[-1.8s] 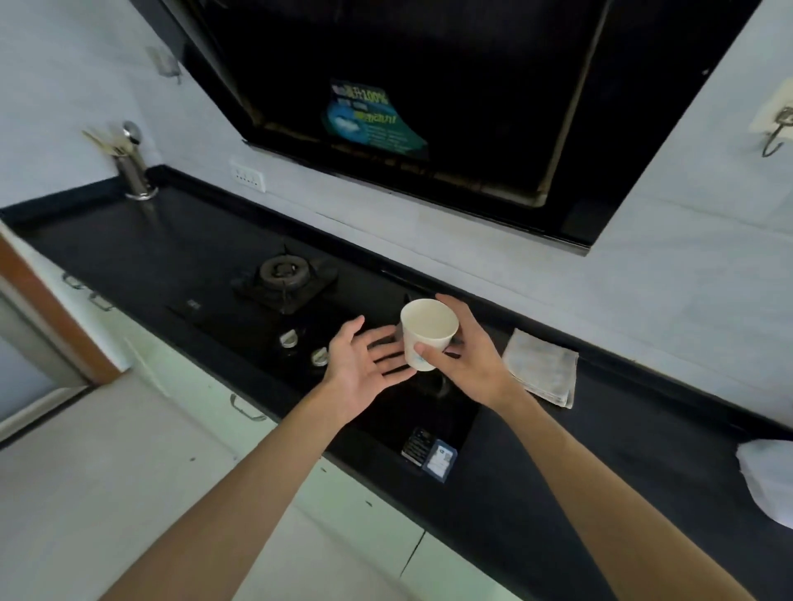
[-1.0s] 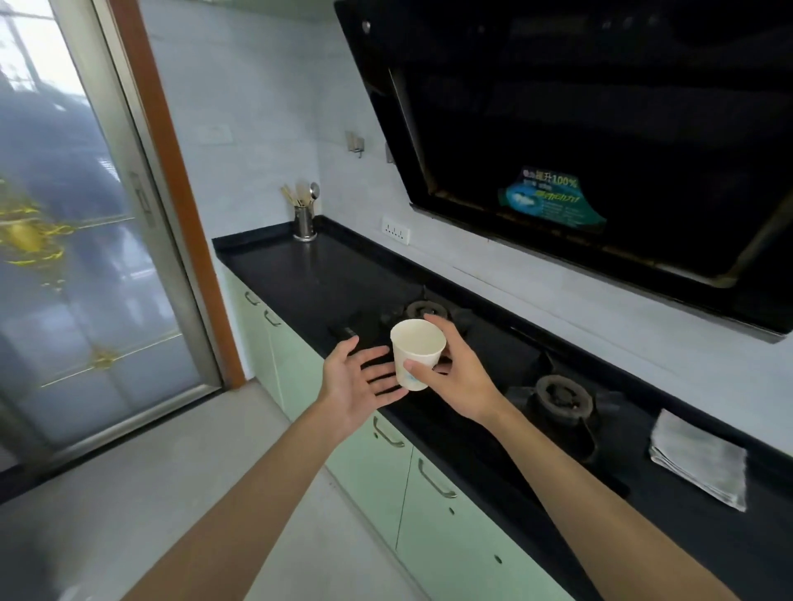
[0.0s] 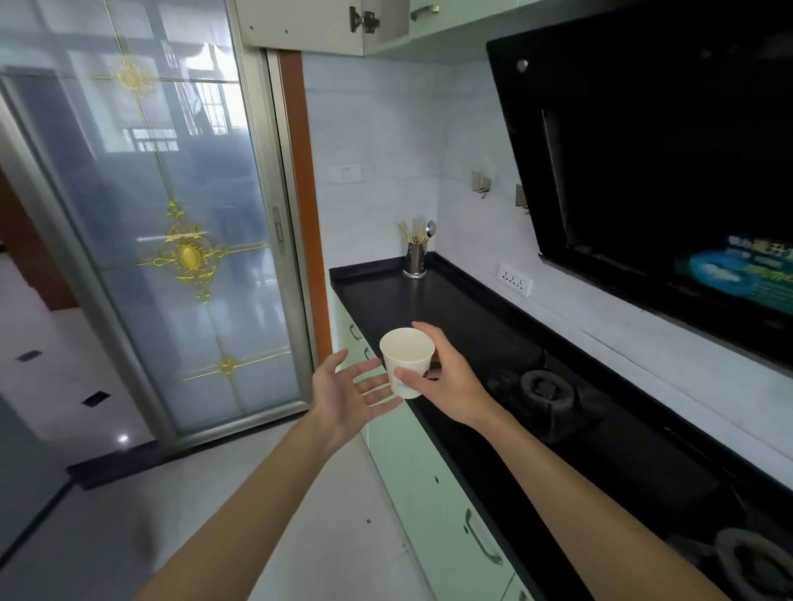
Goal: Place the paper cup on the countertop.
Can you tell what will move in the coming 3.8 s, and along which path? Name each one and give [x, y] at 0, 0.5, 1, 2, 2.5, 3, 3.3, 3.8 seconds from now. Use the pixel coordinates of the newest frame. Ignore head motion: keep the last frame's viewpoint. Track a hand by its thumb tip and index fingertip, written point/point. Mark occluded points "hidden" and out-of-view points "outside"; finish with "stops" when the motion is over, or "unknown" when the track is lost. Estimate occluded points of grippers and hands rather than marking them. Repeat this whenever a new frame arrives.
white paper cup: [406, 361] [407, 321] [379, 302] [329, 252] [339, 240] [372, 242] [397, 248] [416, 261]
left hand: [352, 350]/[384, 364] [356, 318]/[385, 331] [337, 301]/[362, 313] [304, 254]/[324, 268] [316, 241]/[332, 254] [355, 241]/[367, 255] [383, 249]/[394, 262] [412, 263]/[419, 274]
right hand: [397, 373]/[411, 325] [399, 333]/[406, 295] [371, 311]/[379, 281] [324, 260]/[334, 238] [334, 248]/[343, 229] [367, 249]/[380, 235] [392, 256]/[407, 242] [409, 269]/[427, 259]

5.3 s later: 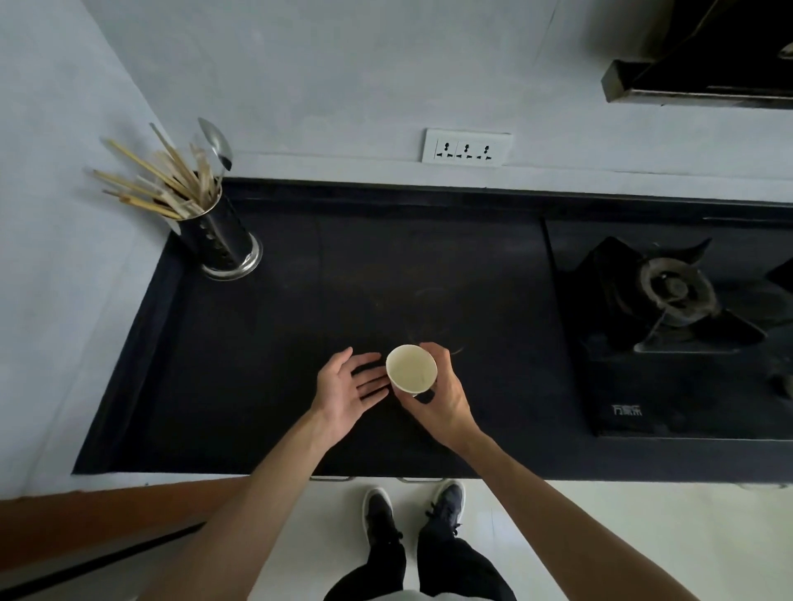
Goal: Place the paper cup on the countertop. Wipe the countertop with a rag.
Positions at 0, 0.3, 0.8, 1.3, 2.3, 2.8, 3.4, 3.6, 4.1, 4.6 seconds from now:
left hand: [353, 351]/[382, 359] [365, 349]/[389, 355] [414, 314]/[405, 280] [480, 259]/[472, 207] outside outside outside outside outside outside
right hand: [396, 391]/[419, 348] [395, 397]/[418, 347] [449, 377]/[456, 321] [528, 290]/[554, 230] outside outside outside outside outside outside

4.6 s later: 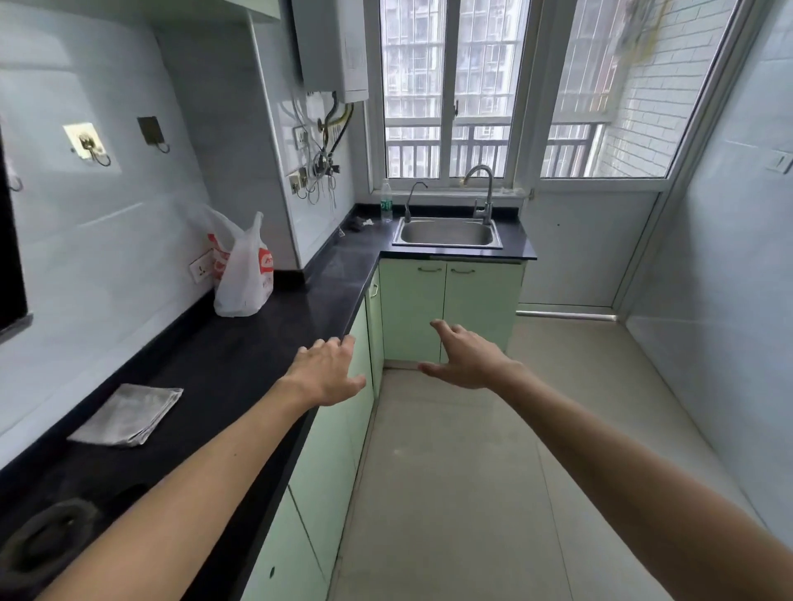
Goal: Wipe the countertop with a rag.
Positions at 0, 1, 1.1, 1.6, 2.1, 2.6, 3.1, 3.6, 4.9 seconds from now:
folded light grey rag: [128, 414] [128, 414] [128, 414] [128, 414] [128, 414] [128, 414] [128, 414] [128, 414] [228, 351]
left hand: [363, 374]/[348, 339] [376, 292]/[366, 275] [369, 285]/[360, 267] [335, 270]/[322, 253] [301, 264]/[283, 256] [273, 308]/[249, 311] [235, 376]/[205, 387] [236, 408]/[202, 419] [235, 414]/[204, 423]
right hand: [417, 365]/[433, 318] [410, 284]/[419, 257] [402, 278]/[410, 252] [361, 261]/[362, 238] [314, 259]/[305, 240] [277, 301]/[257, 289] [250, 346]/[226, 339] [227, 387]/[204, 385] [210, 356]/[195, 351]

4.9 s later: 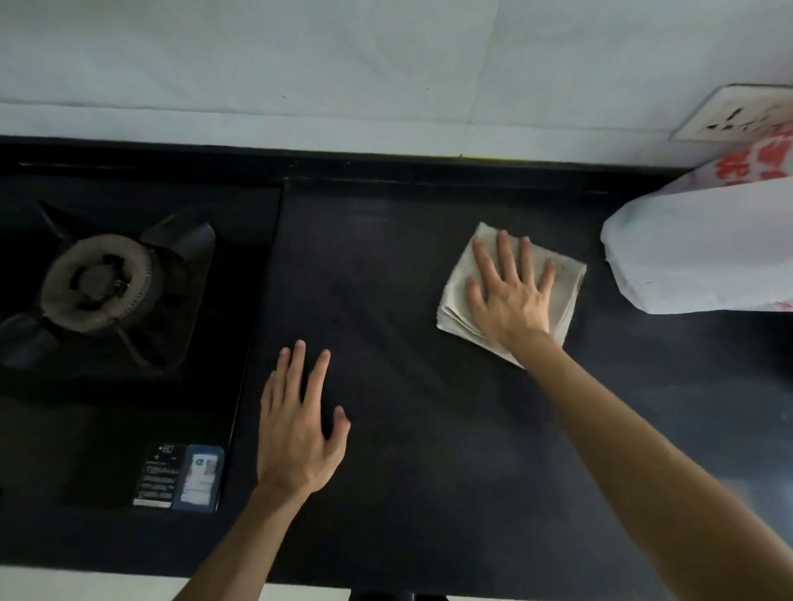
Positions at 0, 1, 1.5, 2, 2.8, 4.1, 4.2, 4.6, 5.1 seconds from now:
folded light grey rag: [512, 295] [479, 283] [414, 283] [402, 279] [516, 399] [634, 450] [610, 464] [472, 456] [395, 367]
right hand: [474, 280]/[484, 242] [431, 278]/[439, 236] [375, 288]/[364, 243] [361, 285]/[353, 239] [470, 407]/[464, 349] [584, 439]/[594, 380] [553, 454]/[573, 395] [430, 466]/[424, 401] [348, 374]/[336, 327]

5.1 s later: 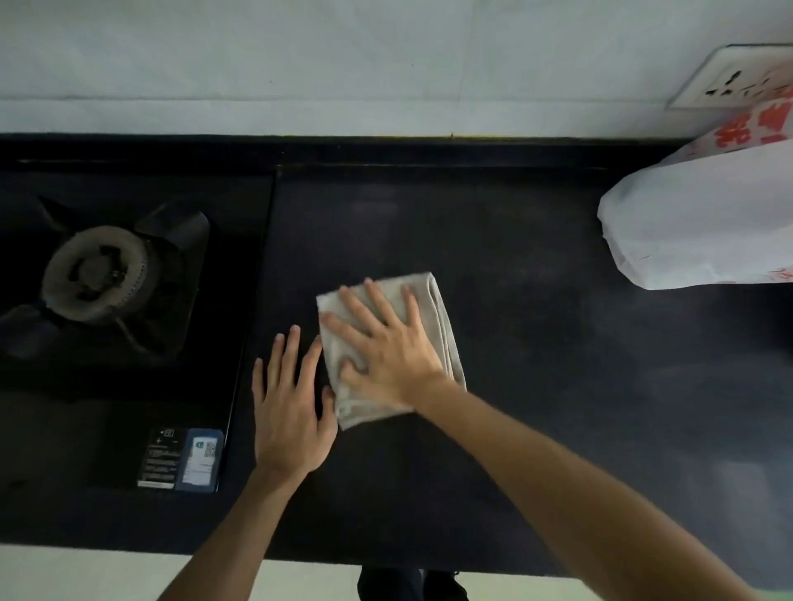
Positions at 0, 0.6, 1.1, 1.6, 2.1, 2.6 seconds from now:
folded light grey rag: [389, 349] [368, 258] [566, 350] [517, 300] [354, 261] [327, 214]
left hand: [326, 388]/[316, 341] [330, 391]/[318, 340] [331, 393]/[317, 343] [337, 395]/[319, 342] [338, 399]/[322, 341] [341, 401]/[325, 340]
right hand: [343, 357]/[331, 311] [326, 264]/[319, 223] [522, 346]/[523, 294] [472, 295]/[468, 249] [308, 268]/[305, 225] [283, 212]/[286, 174]

